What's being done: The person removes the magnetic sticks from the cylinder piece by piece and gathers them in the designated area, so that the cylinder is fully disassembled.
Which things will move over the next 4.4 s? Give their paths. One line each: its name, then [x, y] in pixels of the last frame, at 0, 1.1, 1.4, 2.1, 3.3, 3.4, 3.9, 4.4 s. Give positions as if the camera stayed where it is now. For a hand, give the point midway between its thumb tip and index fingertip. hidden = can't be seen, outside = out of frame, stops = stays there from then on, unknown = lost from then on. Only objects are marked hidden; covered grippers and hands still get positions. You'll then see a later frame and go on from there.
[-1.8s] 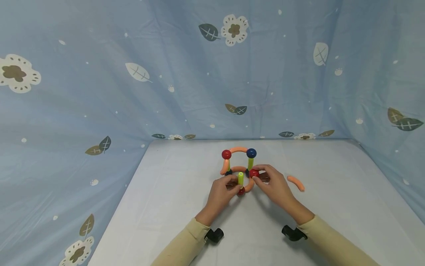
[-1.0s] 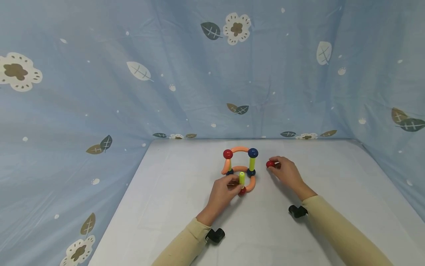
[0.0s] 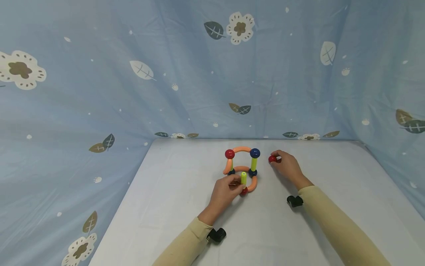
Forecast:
right hand: [272, 160] [274, 160] [276, 162] [278, 166] [256, 188] [254, 189] [248, 191] [244, 191]

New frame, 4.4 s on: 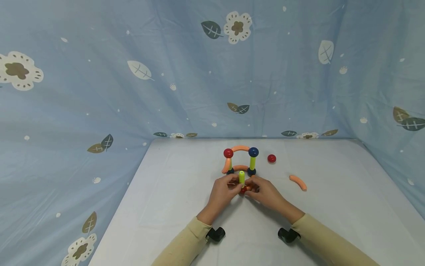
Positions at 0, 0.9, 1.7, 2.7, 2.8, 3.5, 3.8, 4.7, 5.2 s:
yellow-green straight magnetic stick: [242, 179] [242, 179] [241, 180] [231, 181] [229, 181] [212, 175] [207, 174] [191, 174] [191, 175]
left hand: [242, 184] [242, 184] [241, 183] [229, 186] [227, 186] [210, 178] [204, 175] [188, 176] [188, 177]

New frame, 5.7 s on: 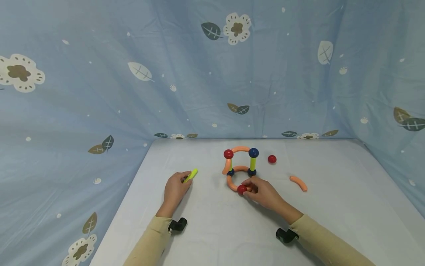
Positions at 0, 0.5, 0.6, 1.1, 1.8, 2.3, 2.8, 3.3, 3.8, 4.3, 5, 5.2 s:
orange curved magnetic stick: [227, 166] [227, 166] [227, 166] [227, 166] [227, 166] [227, 166] [227, 168] [229, 171] [230, 172] [230, 173] [232, 176] [233, 177]
left hand: [189, 177] [190, 176] [191, 175] [201, 175] [217, 177] [223, 175] [224, 177] [224, 180] [224, 181] [224, 180] [224, 182] [225, 183]
right hand: [242, 191] [243, 191] [243, 191] [249, 188] [252, 185] [251, 186] [251, 185] [251, 183] [252, 182] [251, 192] stops

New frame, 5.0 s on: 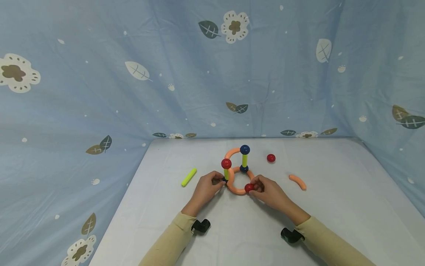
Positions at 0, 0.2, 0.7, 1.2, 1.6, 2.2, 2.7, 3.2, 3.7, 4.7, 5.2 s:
orange curved magnetic stick: [231, 175] [232, 176] [237, 178] [242, 178] [245, 177] stops
left hand: [223, 182] [224, 182] [225, 186] [227, 189] [229, 190] [231, 191] [230, 190] [225, 186] [219, 179] [225, 170] [234, 174]
right hand: [250, 190] [251, 189] [254, 185] [254, 180] [253, 177] [253, 175] [254, 176] [255, 177] [255, 179] [248, 177] [243, 176]

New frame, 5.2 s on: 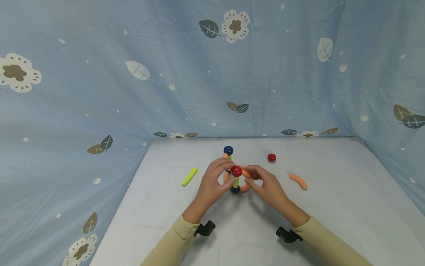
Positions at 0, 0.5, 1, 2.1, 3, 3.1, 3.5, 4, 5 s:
orange curved magnetic stick: [248, 175] [246, 175] [244, 175] [245, 175] [251, 175] [253, 177] [260, 178] [269, 178] [279, 176]
right hand: [243, 176] [241, 176] [239, 176] [239, 176] [247, 177] [248, 177] [256, 179] [267, 180] [277, 176]

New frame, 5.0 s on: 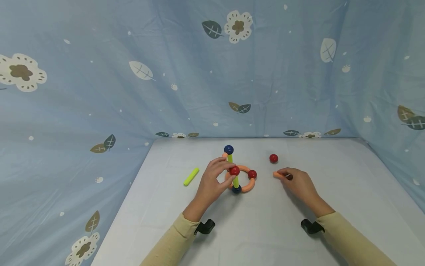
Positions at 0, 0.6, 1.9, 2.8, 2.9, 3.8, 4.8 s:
right hand: [279, 177] [283, 177] [282, 176] [274, 179] [272, 180] [257, 178] [233, 173]

